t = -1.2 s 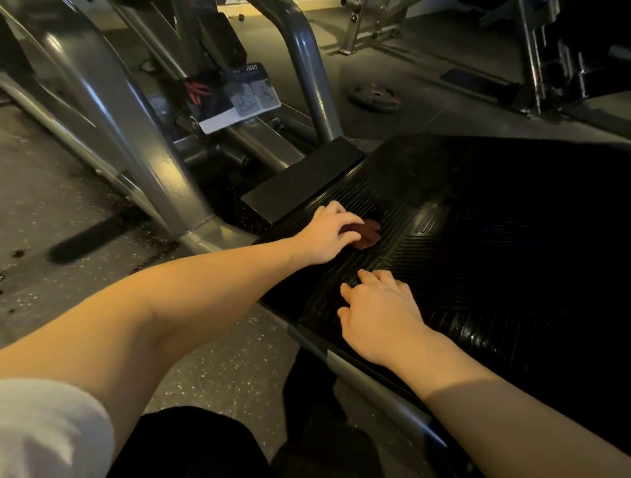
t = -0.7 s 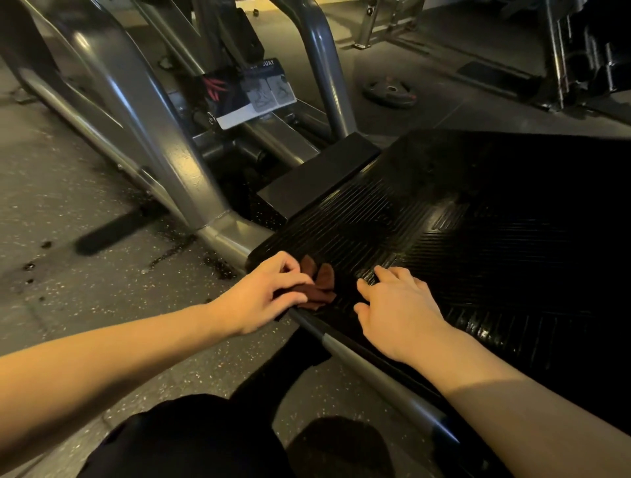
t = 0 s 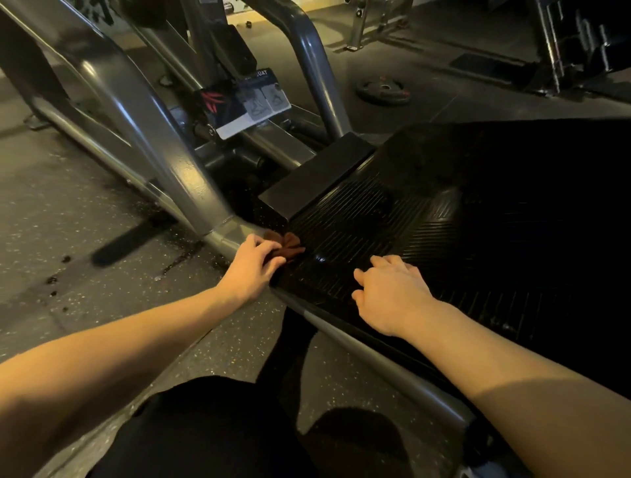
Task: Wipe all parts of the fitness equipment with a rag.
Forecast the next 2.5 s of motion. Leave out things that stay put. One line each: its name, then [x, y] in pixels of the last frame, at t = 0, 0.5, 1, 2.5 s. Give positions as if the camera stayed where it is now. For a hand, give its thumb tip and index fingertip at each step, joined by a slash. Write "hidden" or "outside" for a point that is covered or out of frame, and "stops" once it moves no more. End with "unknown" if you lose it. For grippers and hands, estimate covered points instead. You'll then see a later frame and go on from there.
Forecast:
dark reddish-brown rag: [284, 245] [331, 270] [484, 267] hidden
left hand: [281, 259]/[279, 249] [330, 288]/[326, 273] [468, 255]/[471, 261] unknown
right hand: [354, 290]/[357, 271] [409, 297]/[398, 280] [515, 277]/[487, 241] unknown

